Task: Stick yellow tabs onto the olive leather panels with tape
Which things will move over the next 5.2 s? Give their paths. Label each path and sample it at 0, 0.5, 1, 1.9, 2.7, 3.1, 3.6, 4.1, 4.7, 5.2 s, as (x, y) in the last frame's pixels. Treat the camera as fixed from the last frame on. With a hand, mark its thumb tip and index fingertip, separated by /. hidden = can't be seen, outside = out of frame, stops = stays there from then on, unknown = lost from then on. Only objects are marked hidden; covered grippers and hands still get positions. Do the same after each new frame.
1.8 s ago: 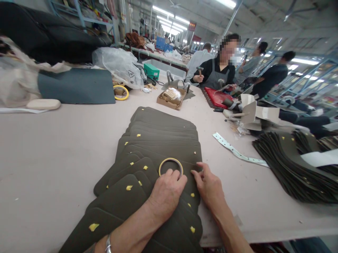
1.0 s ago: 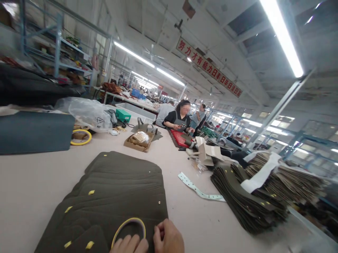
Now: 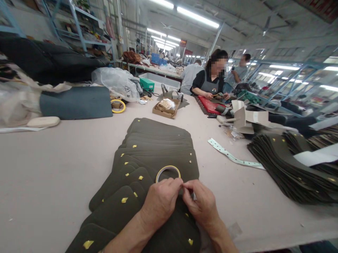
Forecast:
left hand: (179, 186)/(182, 190) (178, 186)/(178, 190) (177, 188)/(178, 190) (179, 187)/(184, 188) (178, 189)/(185, 184) (179, 191)/(183, 196) (176, 187)/(179, 188) (177, 188)/(179, 187) (171, 187)/(177, 188) (176, 183)/(179, 186)
right hand: (187, 188)/(183, 191) (196, 176)/(195, 179) (193, 181)/(191, 182) (194, 184)/(192, 188) (190, 188)/(184, 190) (185, 182)/(185, 186) (194, 171)/(192, 174) (192, 170)/(192, 165) (191, 168)/(188, 171) (191, 187)/(188, 193)

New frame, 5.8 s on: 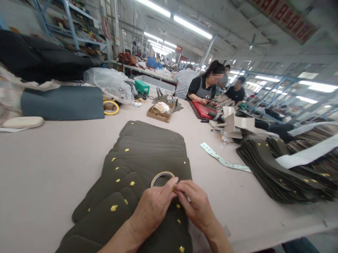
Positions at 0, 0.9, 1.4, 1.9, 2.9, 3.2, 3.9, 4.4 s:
left hand: (172, 194)/(176, 180) (169, 195)/(170, 198) (169, 196)/(170, 198) (169, 195)/(170, 198) (173, 197)/(179, 191) (175, 199)/(179, 182) (173, 195)/(173, 201) (169, 193)/(170, 193)
right hand: (178, 192)/(172, 192) (191, 182)/(189, 187) (186, 181)/(184, 184) (191, 187)/(185, 187) (190, 193)/(185, 194) (185, 198)/(179, 193) (179, 193)/(177, 197) (186, 173)/(185, 176)

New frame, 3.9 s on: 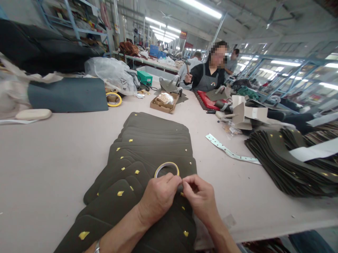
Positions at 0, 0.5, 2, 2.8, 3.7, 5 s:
yellow tape roll: (167, 174) (164, 169) (163, 169) (150, 159) (140, 157) hidden
bunch of olive leather panels with yellow tabs: (135, 213) (135, 213) (135, 213) (118, 227) outside (266, 170)
left hand: (178, 183)/(179, 189) (174, 181)/(176, 182) (174, 179)/(176, 180) (156, 173)/(161, 169) (145, 172)/(150, 167) unknown
right hand: (185, 182)/(183, 186) (192, 163)/(191, 166) (192, 168)/(191, 167) (162, 168)/(165, 172) (149, 240)/(146, 205) (258, 161)/(256, 153)

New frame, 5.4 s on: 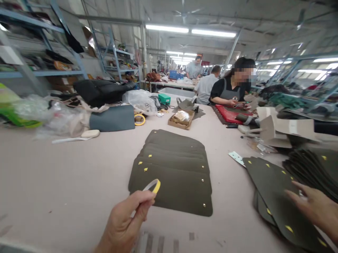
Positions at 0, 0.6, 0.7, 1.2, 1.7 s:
yellow tape roll: (151, 190) (118, 178) (118, 178) (116, 177) (122, 172)
bunch of olive leather panels with yellow tabs: (274, 194) (239, 182) stops
left hand: (147, 206)/(152, 200) (126, 178)/(131, 174) (128, 179)/(133, 175) (126, 178)/(131, 175) (132, 173)/(132, 168)

